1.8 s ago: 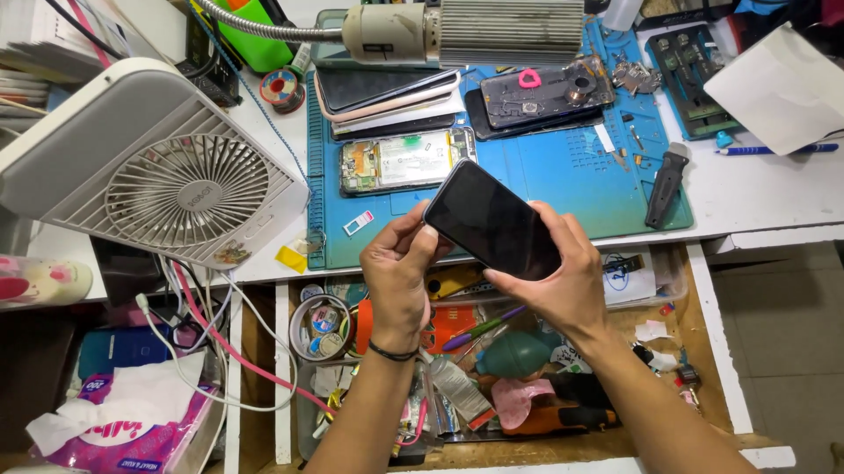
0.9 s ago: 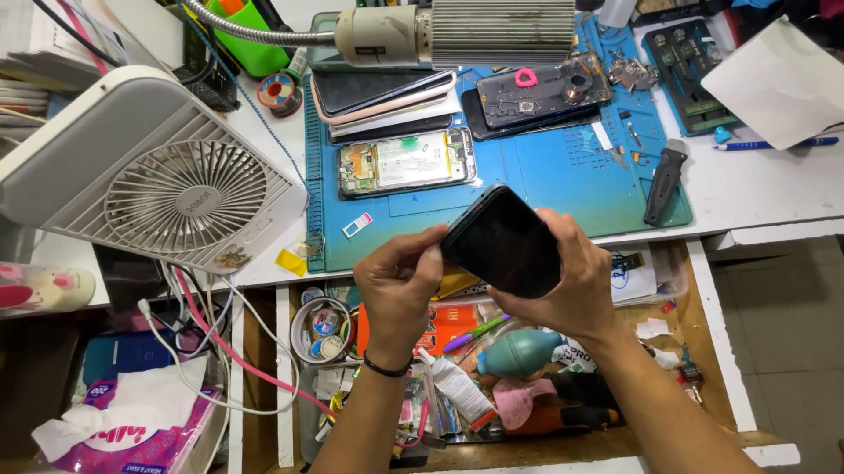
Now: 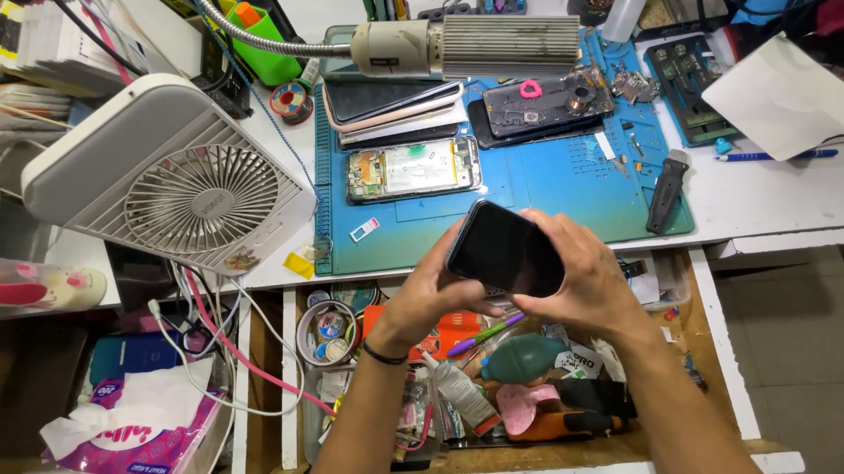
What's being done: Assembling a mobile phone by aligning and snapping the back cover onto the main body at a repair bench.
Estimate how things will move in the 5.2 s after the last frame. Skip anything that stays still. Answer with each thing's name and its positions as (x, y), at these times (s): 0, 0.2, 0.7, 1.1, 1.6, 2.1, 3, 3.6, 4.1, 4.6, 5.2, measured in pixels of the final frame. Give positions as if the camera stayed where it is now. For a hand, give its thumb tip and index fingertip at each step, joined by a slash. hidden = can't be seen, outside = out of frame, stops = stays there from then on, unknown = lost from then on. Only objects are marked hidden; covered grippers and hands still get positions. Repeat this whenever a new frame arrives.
black smartphone body: (505, 250) (508, 250) (606, 229) (521, 277) (550, 252) (522, 206) (587, 210) (587, 226) (534, 211) (490, 280) (493, 258)
left hand: (484, 282)/(488, 217) (463, 231)/(483, 233) (550, 297)/(536, 271) (477, 258)/(377, 184) (417, 224)/(455, 252) (513, 265)/(499, 249) (521, 290)/(543, 266) (527, 288)/(545, 263) (493, 265)/(497, 241) (420, 227)/(428, 207) (431, 236)/(433, 199)
right hand: (513, 297)/(523, 210) (525, 285)/(525, 205) (681, 217)/(588, 163) (587, 241)/(479, 248) (619, 222)/(515, 200) (562, 246)/(589, 180) (561, 229)/(619, 179) (582, 225)/(607, 177) (629, 217)/(603, 173) (525, 269)/(494, 229) (518, 242)/(500, 215)

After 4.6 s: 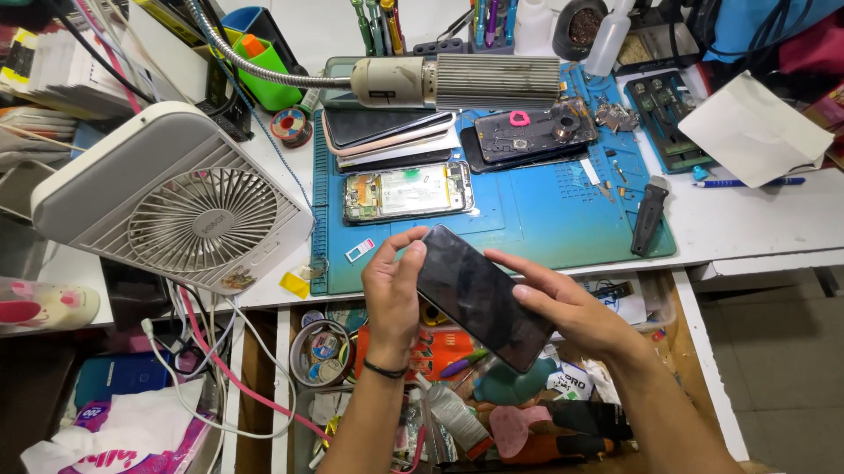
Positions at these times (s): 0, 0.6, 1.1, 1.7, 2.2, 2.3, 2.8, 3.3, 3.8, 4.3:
black smartphone body: (484, 298) (487, 275) (483, 274) (501, 249) (495, 269) (500, 282) (506, 225) (555, 247) (551, 231) (543, 233)
blue phone back cover: hidden hidden hidden hidden hidden hidden (504, 220) (548, 243) (547, 222) hidden
left hand: (416, 246)/(424, 226) (427, 254)/(429, 219) (427, 256)/(425, 224) (493, 286)/(476, 231) (439, 268)/(482, 245) (428, 247)/(484, 253) (489, 285)/(495, 239) (536, 326)/(562, 307) (511, 309)/(537, 287) (509, 312)/(513, 259)
right hand: (518, 286)/(488, 248) (511, 260)/(493, 235) (512, 259)/(496, 232) (543, 248)/(538, 216) (532, 251)/(526, 234) (542, 244)/(529, 244) (570, 240)/(521, 212) (562, 252)/(527, 236) (526, 262)/(560, 203) (511, 274)/(604, 198)

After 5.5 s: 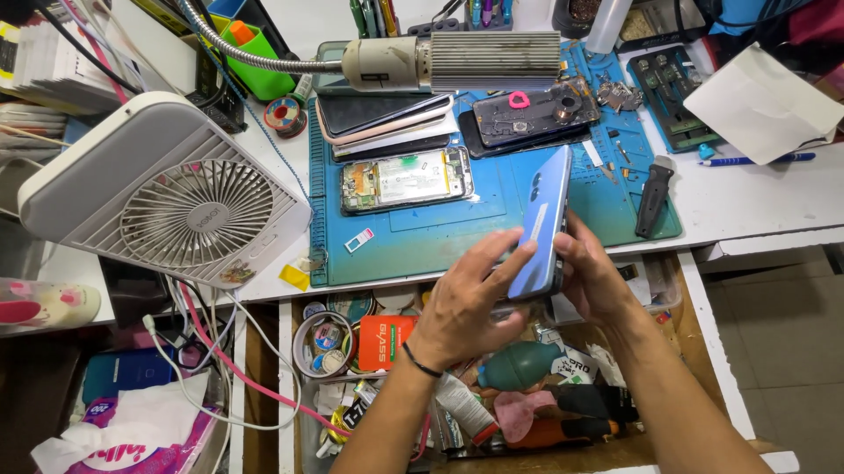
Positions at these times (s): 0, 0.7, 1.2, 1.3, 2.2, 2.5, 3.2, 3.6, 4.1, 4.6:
black smartphone body: (545, 228) (539, 285) (548, 247) (537, 255) (522, 263) (540, 258) (555, 246) (565, 241) (580, 241) (582, 241)
blue phone back cover: (539, 224) (538, 284) (544, 245) (531, 253) (532, 255) (532, 255) (543, 245) (550, 239) (567, 239) (574, 238)
left hand: (520, 304)/(533, 244) (504, 300)/(511, 230) (529, 297)/(532, 265) (522, 287)/(525, 257) (512, 287)/(510, 282) (532, 297)/(534, 267) (531, 300)/(537, 274) (539, 299)/(541, 281) (540, 313)/(553, 277) (547, 316)/(558, 287)
right hand: (558, 235)/(538, 200) (565, 267)/(503, 244) (542, 261)/(554, 197) (534, 255)/(547, 201) (503, 271)/(538, 195) (537, 253)/(555, 200) (549, 247)/(579, 190) (546, 260)/(603, 194) (569, 250)/(617, 189) (583, 236)/(612, 186)

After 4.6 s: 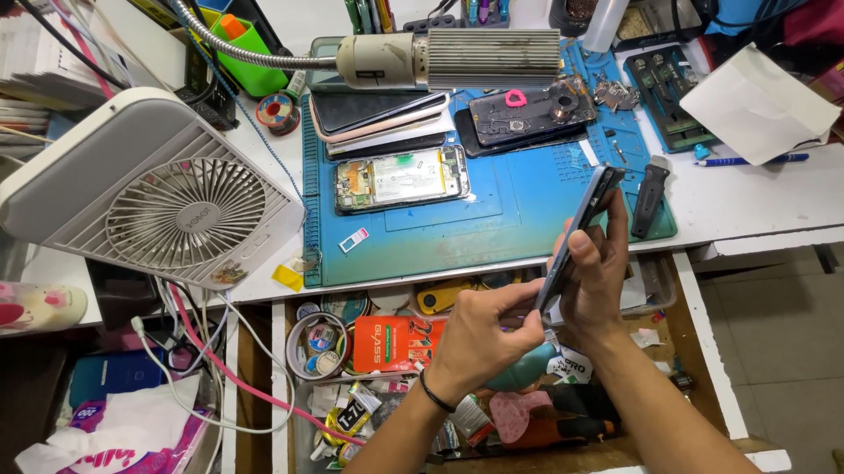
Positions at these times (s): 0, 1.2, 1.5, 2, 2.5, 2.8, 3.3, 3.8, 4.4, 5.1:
black smartphone body: (578, 240) (581, 239) (585, 241) (601, 234) (598, 239) (599, 238) (599, 237) (602, 240) (607, 243) (609, 246)
blue phone back cover: (570, 237) (577, 236) (581, 237) (594, 230) (592, 229) (592, 228) (592, 227) (593, 226) (584, 219) (578, 217)
right hand: (578, 234)/(607, 184) (597, 221)/(608, 190) (609, 222)/(587, 205) (630, 217)/(584, 222) (622, 221)/(578, 222) (622, 222)/(579, 223) (626, 220)/(578, 223) (630, 222)/(578, 218) (632, 230)/(583, 188) (648, 236)/(583, 188)

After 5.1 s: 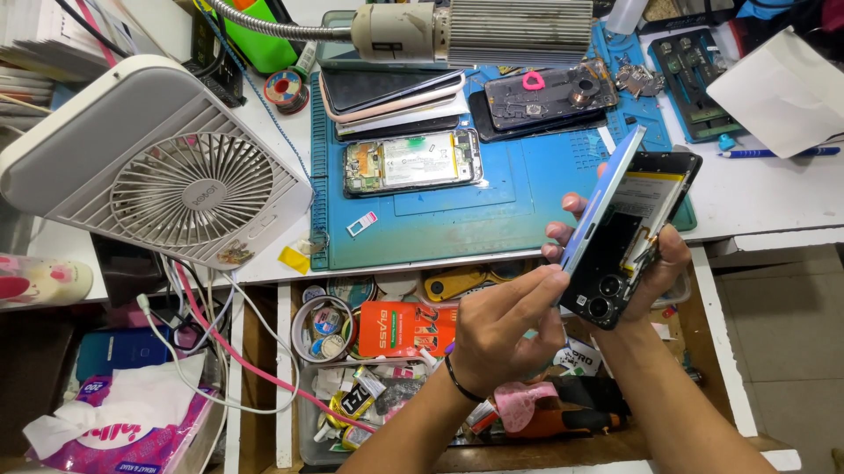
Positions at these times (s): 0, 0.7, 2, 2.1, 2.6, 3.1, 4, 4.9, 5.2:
black smartphone body: (630, 237) (629, 233) (596, 228) (593, 227) (590, 227) (595, 236) (572, 249) (450, 265) (469, 279)
blue phone back cover: (601, 205) (575, 202) (575, 225) (574, 223) (573, 222) (580, 227) (567, 233) (462, 252) (481, 274)
left hand: (555, 305)/(571, 276) (526, 283)/(530, 246) (560, 305)/(539, 235) (557, 301)/(538, 237) (561, 299)/(541, 243) (571, 304)/(548, 249) (511, 274)/(487, 204) (415, 224)/(406, 180) (454, 239)/(442, 192)
right hand: (673, 228)/(605, 176) (683, 210)/(624, 181) (612, 233)/(587, 188) (608, 230)/(585, 189) (608, 224)/(582, 190) (619, 234)/(585, 177) (605, 245)/(607, 204) (563, 280)/(494, 250) (492, 313)/(468, 249)

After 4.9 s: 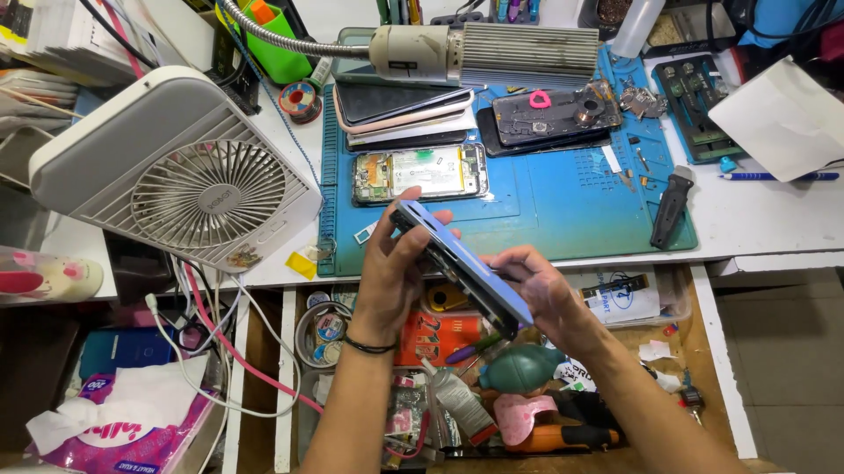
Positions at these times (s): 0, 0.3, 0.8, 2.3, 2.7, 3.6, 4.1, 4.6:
black smartphone body: (456, 274) (474, 288) (495, 268) (474, 240) (442, 232) (461, 251) (517, 264) (530, 269)
blue phone back cover: (468, 262) (486, 284) (505, 265) (546, 228) (609, 201) (565, 209) stops
left hand: (423, 233)/(415, 191) (461, 249)/(450, 203) (506, 273)/(461, 205) (473, 249)/(465, 206) (406, 228)/(455, 198) (408, 237)/(503, 232) (511, 278)/(525, 231) (537, 288)/(529, 224)
right hand: (566, 292)/(499, 261) (496, 322)/(474, 259) (502, 314)/(503, 227) (567, 248)/(539, 206) (594, 236)/(618, 174) (549, 251)/(567, 207) (557, 278)/(560, 197) (521, 332)/(539, 214)

